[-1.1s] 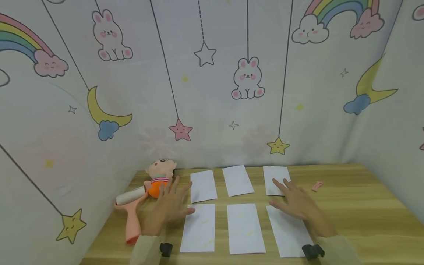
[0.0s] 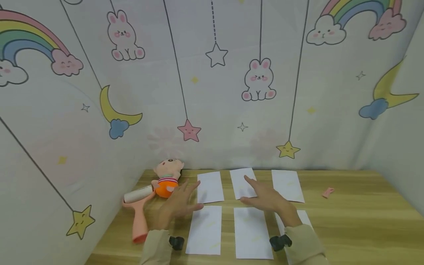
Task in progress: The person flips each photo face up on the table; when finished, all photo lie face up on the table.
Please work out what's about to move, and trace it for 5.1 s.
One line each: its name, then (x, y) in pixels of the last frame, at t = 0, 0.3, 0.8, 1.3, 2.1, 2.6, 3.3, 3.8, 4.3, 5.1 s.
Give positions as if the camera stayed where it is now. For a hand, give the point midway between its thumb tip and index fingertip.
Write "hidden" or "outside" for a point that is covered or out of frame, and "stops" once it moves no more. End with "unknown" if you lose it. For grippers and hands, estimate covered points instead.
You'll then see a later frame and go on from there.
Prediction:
left hand: (198, 192) (197, 190) (200, 191) (201, 191) (204, 195) (205, 194) (204, 193) (205, 191) (208, 185) (207, 177)
right hand: (238, 186) (231, 186) (224, 190) (217, 192) (215, 196) (212, 199) (212, 199) (211, 192) (207, 183) (204, 180)

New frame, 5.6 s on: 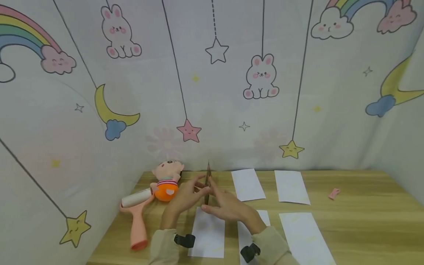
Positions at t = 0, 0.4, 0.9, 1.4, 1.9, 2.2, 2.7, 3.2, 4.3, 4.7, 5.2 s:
left hand: (205, 180) (199, 182) (197, 189) (202, 195) (203, 199) (201, 201) (200, 205) (201, 207) (222, 185) (226, 185) (237, 192)
right hand: (202, 189) (199, 194) (203, 200) (215, 204) (215, 208) (215, 208) unknown

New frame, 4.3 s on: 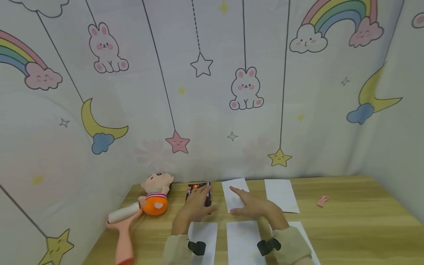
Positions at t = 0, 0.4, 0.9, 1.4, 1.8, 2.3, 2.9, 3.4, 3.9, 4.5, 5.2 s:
photo of a motorcycle: (237, 195) (237, 195) (237, 195) (234, 196) (233, 194) (233, 196) (234, 196) (233, 194) (233, 191) (231, 190) (227, 190)
left hand: (212, 195) (216, 195) (227, 201) (229, 204) (227, 202) (227, 200) (228, 203) (230, 206) (233, 203) (228, 187) (223, 183)
right hand: (227, 197) (234, 193) (239, 197) (237, 201) (238, 202) (237, 199) (237, 198) (235, 189) (235, 183) (233, 181) (225, 190)

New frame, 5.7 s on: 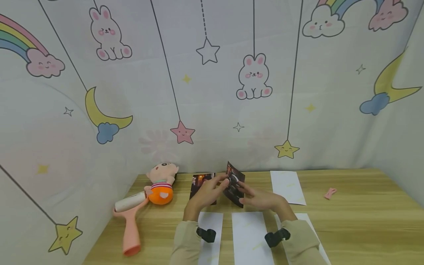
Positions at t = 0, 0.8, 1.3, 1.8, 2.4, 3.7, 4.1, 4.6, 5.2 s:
photo of a motorcycle: (234, 185) (242, 189) stops
left hand: (225, 177) (230, 191) (231, 194) (235, 190) (251, 189) (276, 195) stops
right hand: (235, 188) (245, 191) (245, 192) (254, 184) (275, 185) (283, 189) stops

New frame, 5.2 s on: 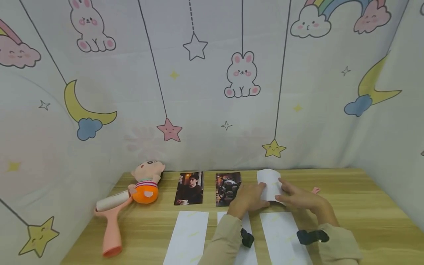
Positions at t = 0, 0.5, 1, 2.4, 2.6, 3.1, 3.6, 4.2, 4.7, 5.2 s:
left hand: (262, 194) (265, 196) (270, 192) (259, 194) (259, 194) (259, 193) (256, 190) (251, 185) (230, 187) (200, 195)
right hand: (272, 187) (274, 180) (273, 170) (265, 183) (264, 183) (262, 184) (261, 180) (261, 177) (247, 179) (220, 185)

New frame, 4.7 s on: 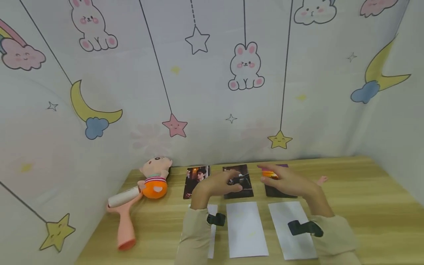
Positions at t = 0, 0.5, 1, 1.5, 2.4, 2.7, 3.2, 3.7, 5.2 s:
photo with a white back: (205, 231) (205, 231) (205, 231) (205, 231) (205, 231) (205, 231) (195, 232) stops
left hand: (237, 180) (207, 189) (194, 195) (192, 206) (188, 214) (186, 217) (187, 218) (190, 214) (198, 204)
right hand: (254, 171) (227, 178) (211, 190) (210, 198) (215, 217) (214, 219) (215, 223) (210, 221) (204, 212)

